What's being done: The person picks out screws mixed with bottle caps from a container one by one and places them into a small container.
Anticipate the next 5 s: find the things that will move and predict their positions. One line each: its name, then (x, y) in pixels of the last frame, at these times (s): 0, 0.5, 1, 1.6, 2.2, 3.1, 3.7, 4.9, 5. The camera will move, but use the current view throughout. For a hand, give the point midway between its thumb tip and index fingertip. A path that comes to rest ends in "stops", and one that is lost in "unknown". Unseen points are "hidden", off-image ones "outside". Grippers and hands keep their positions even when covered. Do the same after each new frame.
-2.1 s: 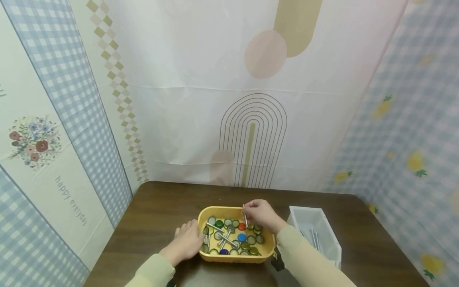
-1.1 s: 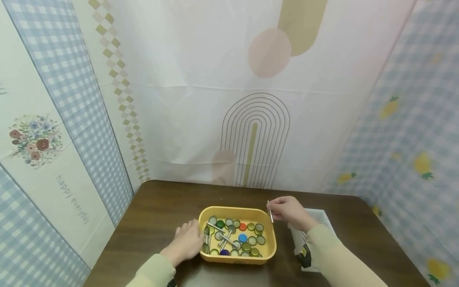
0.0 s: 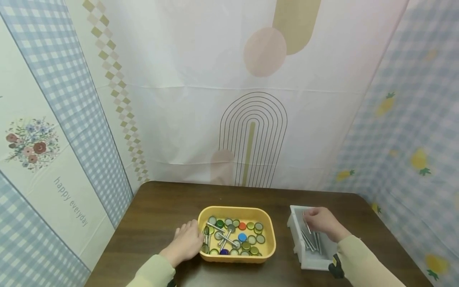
long silver screw: (308, 225) (309, 237) (308, 239) hidden hidden hidden hidden hidden hidden
long silver screw: (227, 240) (227, 240) (227, 240) (227, 240) (227, 240) (227, 240) (228, 237) (236, 224) (241, 222)
right hand: (307, 220) (311, 230) (311, 231) (301, 212) (245, 216) (230, 237) (228, 239) (236, 222) (239, 219)

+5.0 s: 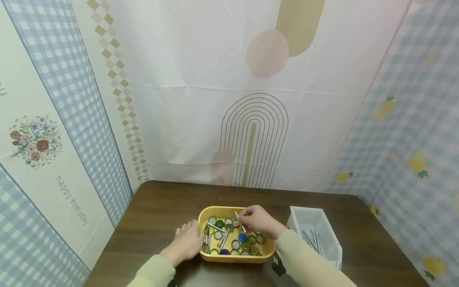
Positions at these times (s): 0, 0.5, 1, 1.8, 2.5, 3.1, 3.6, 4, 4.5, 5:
long silver screw: (241, 222) (257, 216) (285, 212) (306, 224) (305, 229) (305, 233) (304, 236) (305, 239) stops
right hand: (239, 220) (258, 213) (286, 209) (307, 222) (305, 227) (306, 230) (305, 231) (304, 234) (305, 235) (309, 238)

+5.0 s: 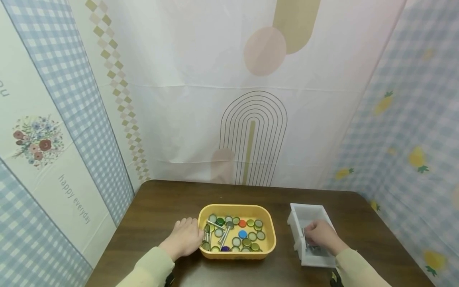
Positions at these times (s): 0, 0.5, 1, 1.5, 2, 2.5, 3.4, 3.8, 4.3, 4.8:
long silver screw: (225, 238) (225, 238) (225, 238) (225, 238) (225, 237) (225, 238) (225, 237) (227, 234) (239, 224) (247, 221)
right hand: (309, 234) (303, 216) (243, 219) (229, 230) (229, 229) (229, 230) (229, 229) (231, 224) (240, 218) (246, 216)

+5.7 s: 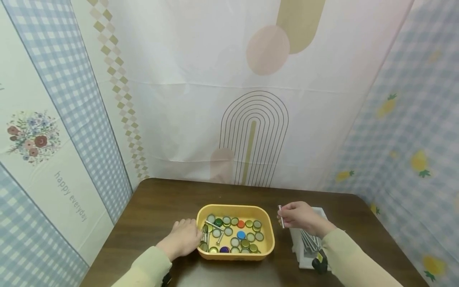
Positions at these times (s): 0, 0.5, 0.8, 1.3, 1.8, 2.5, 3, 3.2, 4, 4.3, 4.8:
long silver screw: (281, 217) (303, 220) (309, 226) (305, 236) (305, 240) hidden hidden hidden hidden hidden hidden
right hand: (281, 213) (303, 215) (309, 222) (306, 233) (306, 238) (305, 216) (258, 200) (235, 208) (216, 224) stops

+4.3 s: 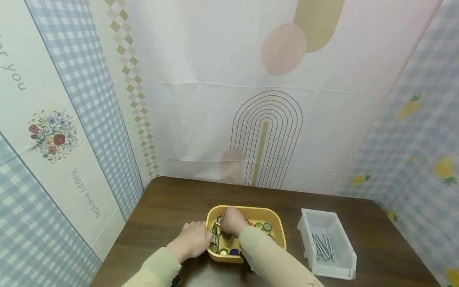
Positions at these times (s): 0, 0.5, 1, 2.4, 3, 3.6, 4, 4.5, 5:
long silver screw: (223, 226) (223, 227) hidden (247, 220) (264, 216) (295, 215) (312, 216) (316, 227) (313, 235)
right hand: (228, 225) (227, 223) (228, 222) (246, 218) (263, 214) (295, 212) (313, 212) (317, 223) (314, 231)

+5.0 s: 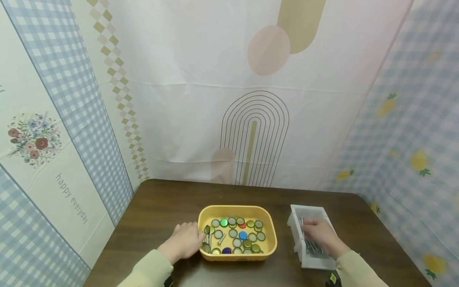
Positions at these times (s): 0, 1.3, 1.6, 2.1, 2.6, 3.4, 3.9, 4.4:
right hand: (304, 225) (288, 205) (242, 215) (226, 232) (229, 233) stops

